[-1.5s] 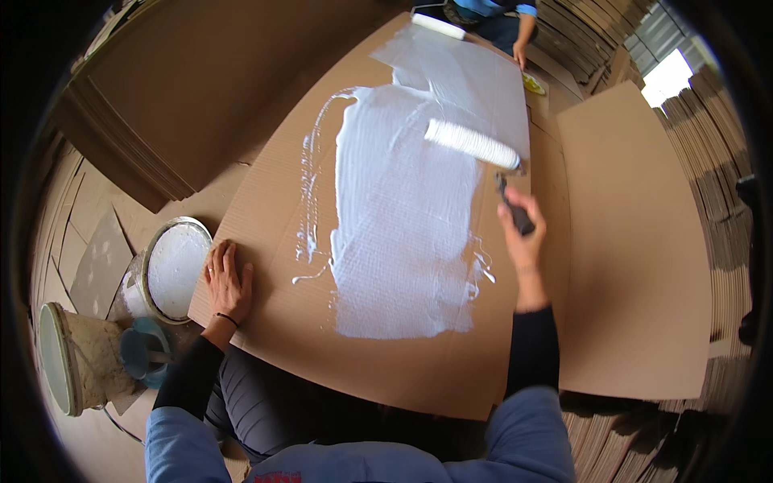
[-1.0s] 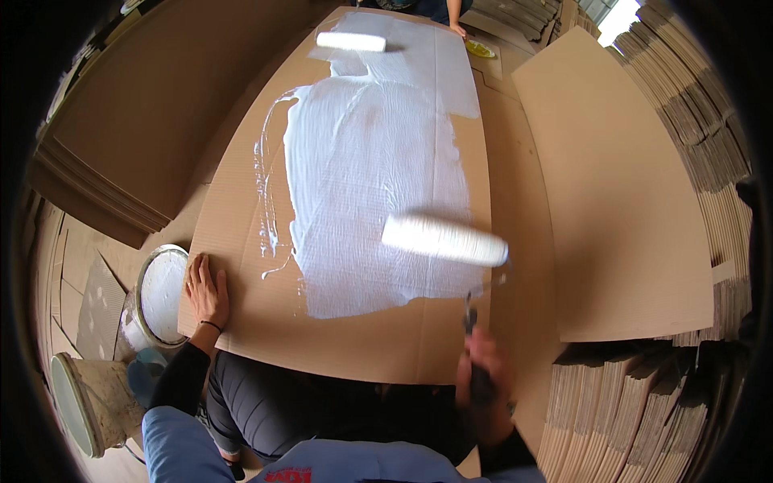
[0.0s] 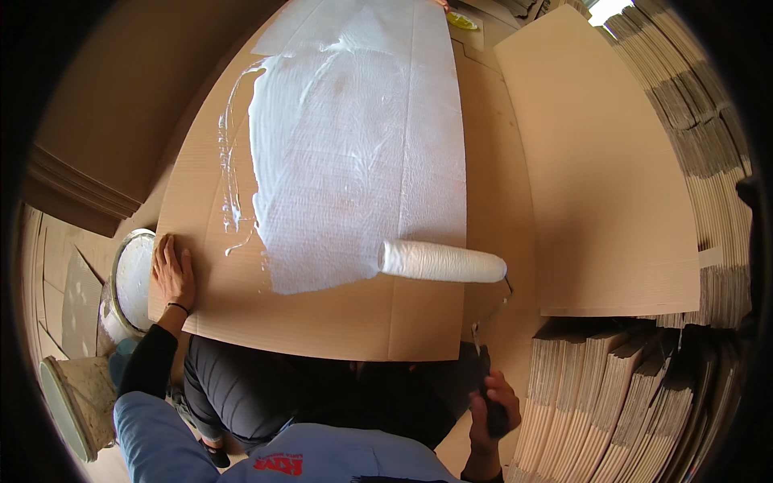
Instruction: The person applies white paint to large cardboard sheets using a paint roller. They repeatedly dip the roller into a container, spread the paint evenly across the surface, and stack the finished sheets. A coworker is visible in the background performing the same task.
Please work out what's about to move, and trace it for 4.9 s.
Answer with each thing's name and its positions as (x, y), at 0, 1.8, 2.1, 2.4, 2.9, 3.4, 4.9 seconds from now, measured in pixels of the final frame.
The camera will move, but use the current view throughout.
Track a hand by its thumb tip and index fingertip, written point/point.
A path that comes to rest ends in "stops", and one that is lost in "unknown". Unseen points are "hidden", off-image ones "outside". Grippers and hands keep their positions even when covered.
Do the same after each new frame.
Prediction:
white paint roller with dark handle: (444, 262) (372, 310) (312, 328) (245, 287) (209, 179) (219, 81) (164, 157)
right hand: (478, 397)/(492, 392) (405, 392)/(420, 391) (347, 401)/(354, 391) (298, 368)/(300, 360) (253, 238)/(248, 217) (237, 104)/(242, 91) (194, 185)/(190, 172)

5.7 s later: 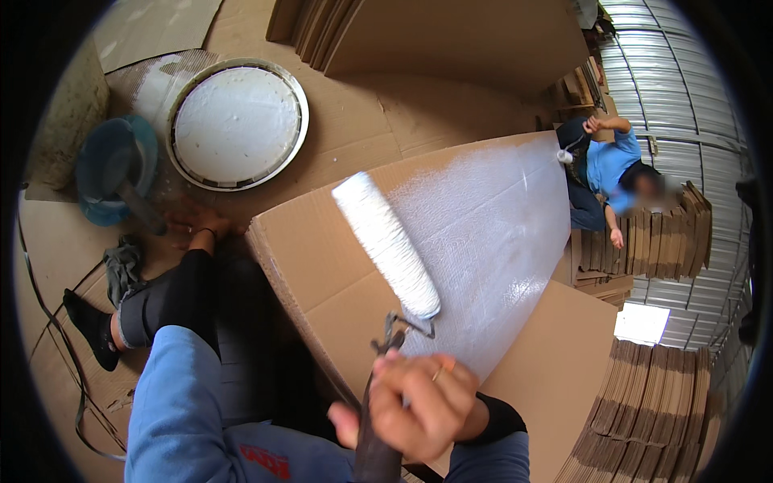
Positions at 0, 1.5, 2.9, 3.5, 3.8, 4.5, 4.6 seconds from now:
white paint roller with dark handle: (388, 246) (514, 168) (333, 303) (327, 283) (329, 226) (353, 297) (317, 272)
left hand: (232, 228)/(179, 200) (228, 230)/(181, 200) (156, 267)/(154, 264) (155, 267)/(153, 264) (152, 263)/(150, 265) (149, 260)/(146, 259) (147, 260)/(145, 261)
right hand: (347, 392)/(387, 371) (503, 202)/(518, 196) (271, 398)/(283, 398) (435, 425)/(456, 403) (464, 364)/(472, 347) (493, 402)/(490, 393) (481, 369)/(478, 357)

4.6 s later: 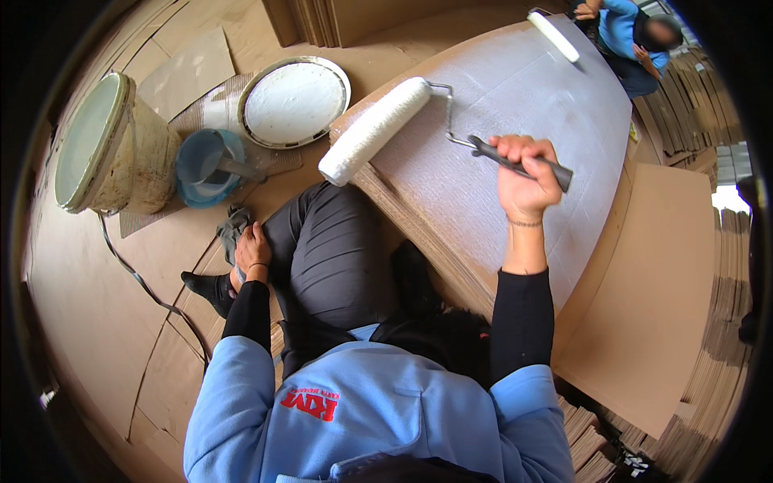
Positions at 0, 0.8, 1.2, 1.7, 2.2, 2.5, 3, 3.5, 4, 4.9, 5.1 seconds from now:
white paint roller with dark handle: (376, 130) (435, 157) (542, 304) (474, 204) (572, 340) (580, 332) (578, 318) (628, 184) (587, 249) (581, 104) (551, 149)
left hand: (255, 222)/(255, 229) (243, 229)/(236, 226) (303, 227)/(285, 210) (305, 222)/(286, 205) (306, 218)/(290, 202) (307, 216)/(291, 200) (312, 222)/(295, 205) (311, 230)/(293, 213) (310, 230)/(292, 211) unknown
right hand: (545, 172)/(538, 163) (577, 217)/(568, 215) (640, 343)/(633, 344) (581, 253)/(573, 253) (648, 356)/(643, 359) (657, 385)/(648, 387) (572, 396)/(588, 391) (619, 212)/(627, 212) (578, 347)/(590, 342) (581, 133)/(591, 132) (569, 252)/(583, 238)

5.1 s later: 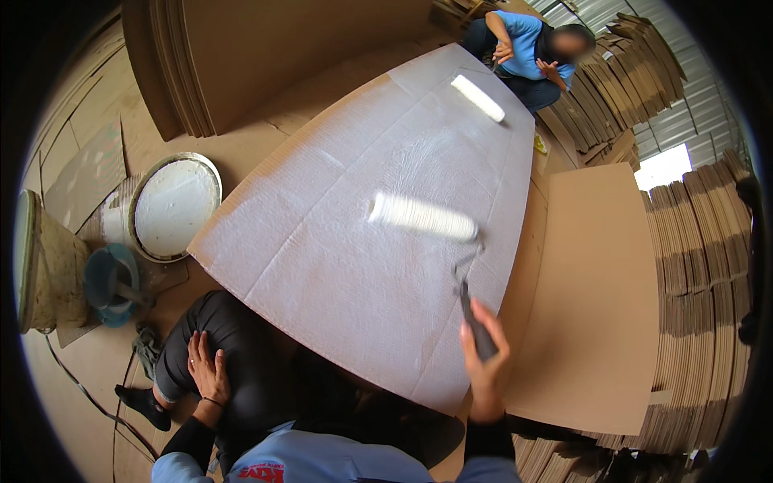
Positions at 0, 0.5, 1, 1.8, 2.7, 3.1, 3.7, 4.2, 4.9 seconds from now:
white paint roller with dark handle: (425, 216) (412, 274) (426, 92) (399, 77) (338, 115) (257, 186) (198, 253) (187, 283) (232, 233)
left hand: (219, 352)/(203, 333) (224, 354)/(205, 335) (222, 360)/(205, 343) (222, 361)/(208, 345) (225, 363)/(213, 342) (226, 360)/(216, 340) (225, 357)/(217, 338) (228, 352)/(218, 334) (219, 347)/(212, 329)
right hand: (464, 326)/(477, 306) (466, 397)/(486, 387) (413, 123)/(425, 109) (385, 100)/(394, 90) (321, 170)/(329, 159) (250, 285)/(255, 280) (200, 371)/(207, 373) (184, 404)/(193, 402) (351, 300)/(353, 280)

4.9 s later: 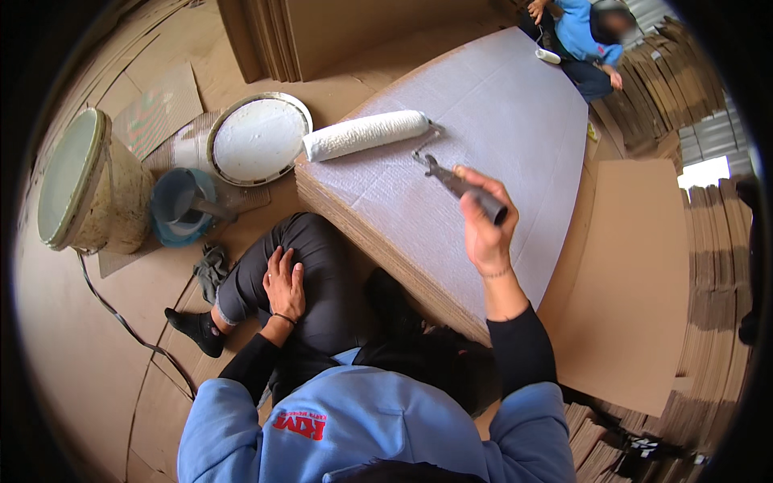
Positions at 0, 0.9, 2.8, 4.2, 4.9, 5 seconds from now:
white paint roller with dark handle: (367, 135) (332, 144) (233, 106) (278, 161) stops
left hand: (298, 266)/(290, 251) (294, 266)/(286, 252) (307, 273)/(298, 255) (222, 173)/(213, 154) outside outside
right hand: (467, 201)/(469, 185) (473, 168)/(468, 168) (268, 77)/(275, 81) (506, 345)/(513, 349) (505, 346)/(507, 349) (505, 345)/(507, 349)

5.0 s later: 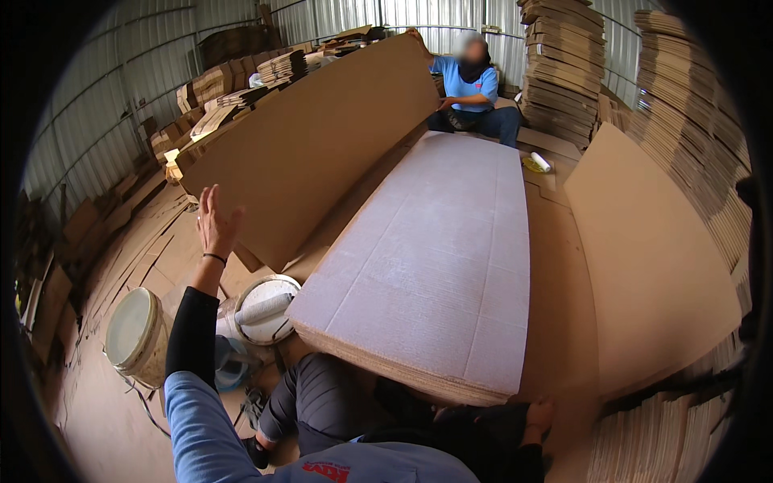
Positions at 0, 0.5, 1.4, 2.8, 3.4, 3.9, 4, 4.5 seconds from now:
large plain brown cardboard sheet: (320, 138) (320, 138) (429, 189) (460, 272) (460, 275) stops
left hand: (238, 210)/(215, 185) (231, 220)/(193, 205) (254, 269)/(311, 239) (297, 302)/(302, 299) (301, 300)/(307, 299) (302, 305)/(307, 303) (301, 305)/(305, 303) (308, 308)/(311, 310)
right hand: (541, 397)/(547, 399) (538, 402)/(544, 404) (504, 303)/(483, 290) (497, 378)/(513, 372) stops

